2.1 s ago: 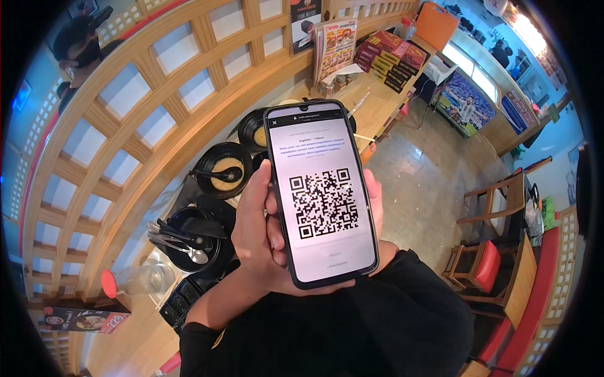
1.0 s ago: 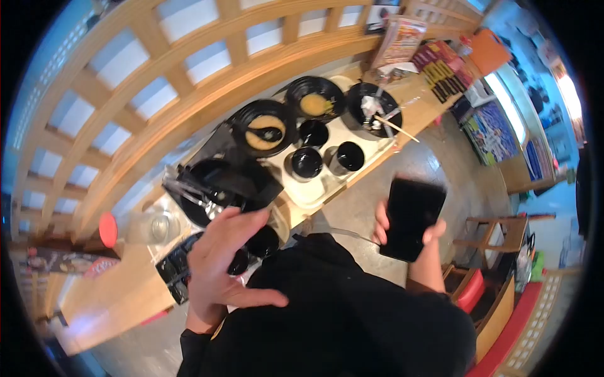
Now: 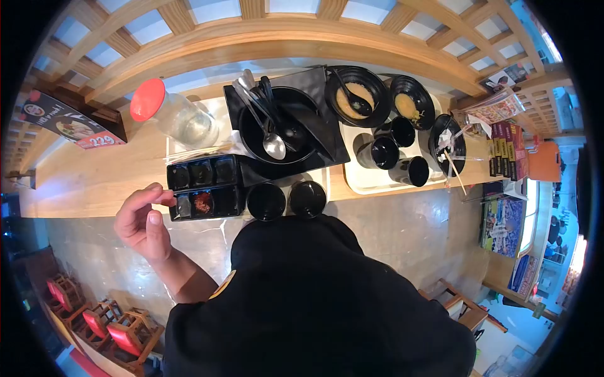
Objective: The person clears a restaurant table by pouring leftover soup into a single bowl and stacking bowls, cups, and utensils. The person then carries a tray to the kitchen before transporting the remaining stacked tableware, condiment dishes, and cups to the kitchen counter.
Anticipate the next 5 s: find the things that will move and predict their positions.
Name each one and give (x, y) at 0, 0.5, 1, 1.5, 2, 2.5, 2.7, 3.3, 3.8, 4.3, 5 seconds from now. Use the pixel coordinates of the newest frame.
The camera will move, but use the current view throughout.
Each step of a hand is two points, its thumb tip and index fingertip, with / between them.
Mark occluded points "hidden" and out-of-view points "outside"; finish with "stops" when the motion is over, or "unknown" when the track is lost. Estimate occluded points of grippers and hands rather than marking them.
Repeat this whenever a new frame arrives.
wooden chopsticks with wrappers and tissue: (450, 162) (450, 162) (450, 162) (443, 154) (468, 159) (442, 130) (443, 131) (439, 146) (442, 136) (464, 144) (184, 149)
left hand: (154, 215)/(153, 188) (152, 201)/(156, 181) (184, 180)/(189, 163) (285, 175)/(285, 155) (234, 181)/(238, 168) (293, 154)/(288, 148) (310, 149)/(308, 146) (318, 162)/(315, 155) (261, 165)/(257, 159) (140, 171)/(142, 169) (149, 208)/(131, 159)
right hand: (359, 261)/(351, 245) (354, 245)/(347, 245) (368, 240)/(366, 235) (454, 160)/(462, 155) (476, 160)/(476, 161) (444, 143)/(452, 137) (446, 146)/(452, 140) (445, 156)/(450, 155) (443, 147)/(448, 147) (462, 145)/(465, 147) (186, 161)/(186, 155)

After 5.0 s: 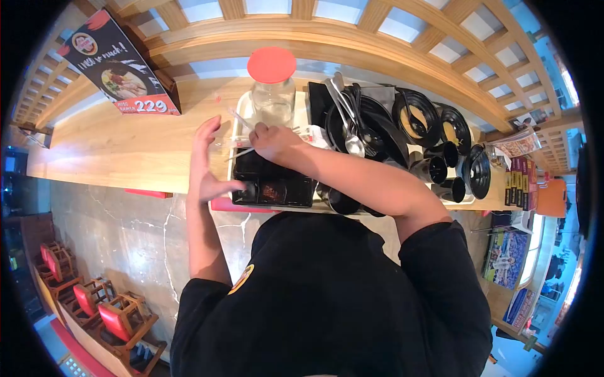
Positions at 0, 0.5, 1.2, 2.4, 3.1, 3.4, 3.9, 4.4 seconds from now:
wooden chopsticks with wrappers and tissue: (251, 132) (262, 139) (275, 136) (289, 137) stops
black soup spoon: (474, 160) (474, 160) (474, 160) (474, 160) (474, 160) (474, 160) (474, 165) (444, 116)
left hand: (242, 177)/(221, 121) (254, 145)/(254, 134) (246, 131)/(249, 122) (227, 124)/(232, 118) (223, 118)/(233, 116) (207, 120)/(209, 115) (196, 147)/(200, 138) (246, 125)/(241, 110)
right hand: (264, 143)/(266, 137) (290, 147)/(282, 142) (304, 134)/(303, 131) (353, 122)/(352, 121) (416, 123)/(416, 121) (482, 165)/(482, 165) (483, 157)/(486, 160) (454, 108)/(455, 104)

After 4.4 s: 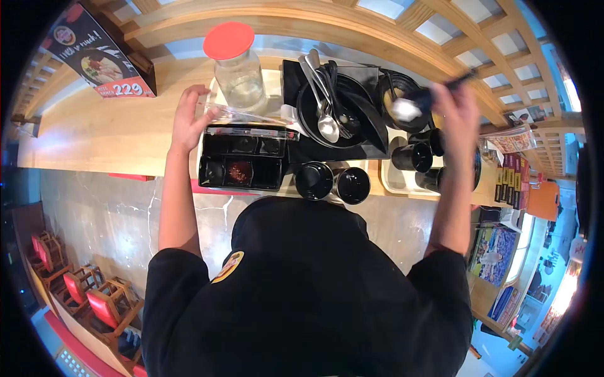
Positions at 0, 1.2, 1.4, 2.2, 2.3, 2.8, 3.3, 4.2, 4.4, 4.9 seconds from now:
black soup spoon: (427, 97) (330, 114) stops
black soup spoon: (398, 102) (398, 102) (400, 102) (407, 101) (417, 96) (416, 94) (312, 106) hidden hidden (366, 113)
left hand: (209, 104)/(206, 90) (233, 114)/(229, 110) (233, 116)/(230, 110) (233, 125)/(237, 119) (232, 126)/(236, 120) (264, 118)/(268, 108) (284, 76)/(290, 66) (425, 97)/(423, 96) (434, 96)/(430, 92) (384, 55)/(379, 54)
right hand: (439, 88)/(441, 85) (328, 99)/(329, 88) (369, 86)/(376, 76) (409, 92)/(416, 88) (420, 100)/(429, 98) (430, 100)/(439, 101) (303, 96)/(302, 88) (479, 181)/(476, 188) (477, 184)/(470, 183) (478, 187)/(474, 190)

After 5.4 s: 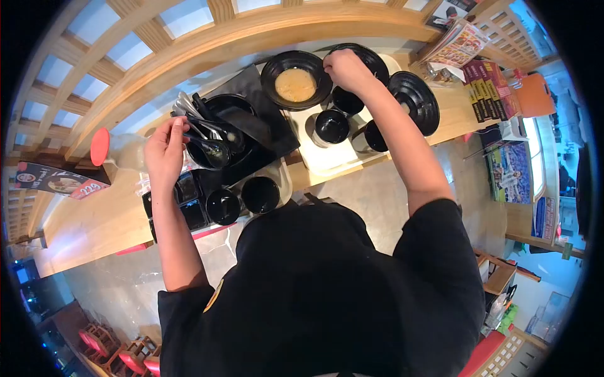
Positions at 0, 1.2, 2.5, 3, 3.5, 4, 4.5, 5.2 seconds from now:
black ramen bowl: (296, 81) (289, 77) (405, 61) (429, 95) (435, 102) (432, 111) (420, 106) (422, 105)
black ramen bowl: (363, 65) (363, 65) (363, 65) (360, 68) (367, 61) (415, 66) (461, 85) (463, 91)
left hand: (180, 120)/(187, 120) (197, 133)/(201, 132) (242, 92)/(243, 92) (339, 66)/(339, 72) (342, 62)/(341, 65) (391, 56)/(392, 62) (443, 72)/(448, 60) (436, 82)/(457, 76)
right hand: (330, 66)/(331, 64) (314, 62)/(323, 62) (434, 70)/(439, 79) (461, 102)/(463, 110) (467, 111)/(469, 118) (462, 120)/(466, 127) (455, 115)/(457, 120) (453, 115)/(456, 122)

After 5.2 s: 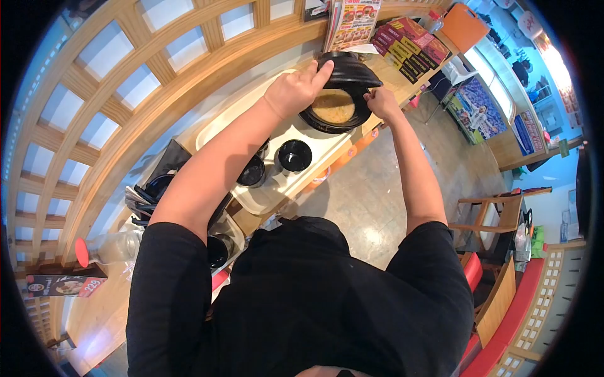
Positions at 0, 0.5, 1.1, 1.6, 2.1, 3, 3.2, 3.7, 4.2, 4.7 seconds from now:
black ramen bowl: (336, 103) (356, 105) (330, 75) (311, 83) (289, 78) (223, 97) (205, 103) (205, 116) (322, 88) (328, 106)
black ramen bowl: (345, 73) (300, 57) (323, 94) (314, 93) (290, 86) (225, 105) (208, 110) (208, 122) (323, 96) (326, 111)
left hand: (318, 80)/(332, 62) (278, 61)/(276, 65) (293, 90)/(299, 95) (283, 91)/(290, 94) (254, 91)/(266, 90) (173, 105)/(198, 104) (153, 117)/(179, 110) (153, 116)/(186, 124) (293, 61)/(305, 76) (322, 75)/(316, 85)
right hand: (367, 96)/(374, 101) (388, 99)/(392, 104) (366, 73)/(370, 85) (350, 67)/(350, 78) (332, 58)/(316, 68) (258, 65)/(250, 79) (238, 69)/(232, 86) (236, 83)/(231, 99) (353, 73)/(346, 83) (351, 86)/(356, 105)

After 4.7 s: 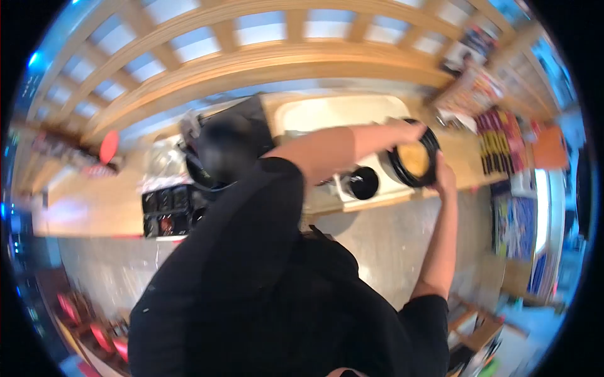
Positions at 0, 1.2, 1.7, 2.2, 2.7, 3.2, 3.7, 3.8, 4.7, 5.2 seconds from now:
left hand: (429, 127)/(415, 130) (151, 182)/(159, 176) (170, 153)/(186, 150) (173, 158)/(185, 154) (170, 144)/(178, 140) (167, 145)/(174, 141) (177, 134)/(186, 136) (175, 137)/(184, 137) (182, 136)/(197, 137) (175, 139)/(195, 138)
right hand: (443, 150)/(435, 166) (432, 131)/(441, 129) (234, 123)/(248, 129) (230, 127)/(247, 122) (238, 138)/(256, 139) (239, 135)/(257, 137) (232, 121)/(249, 121) (237, 120)/(254, 120) (252, 136)/(245, 142) (255, 138)/(250, 144)

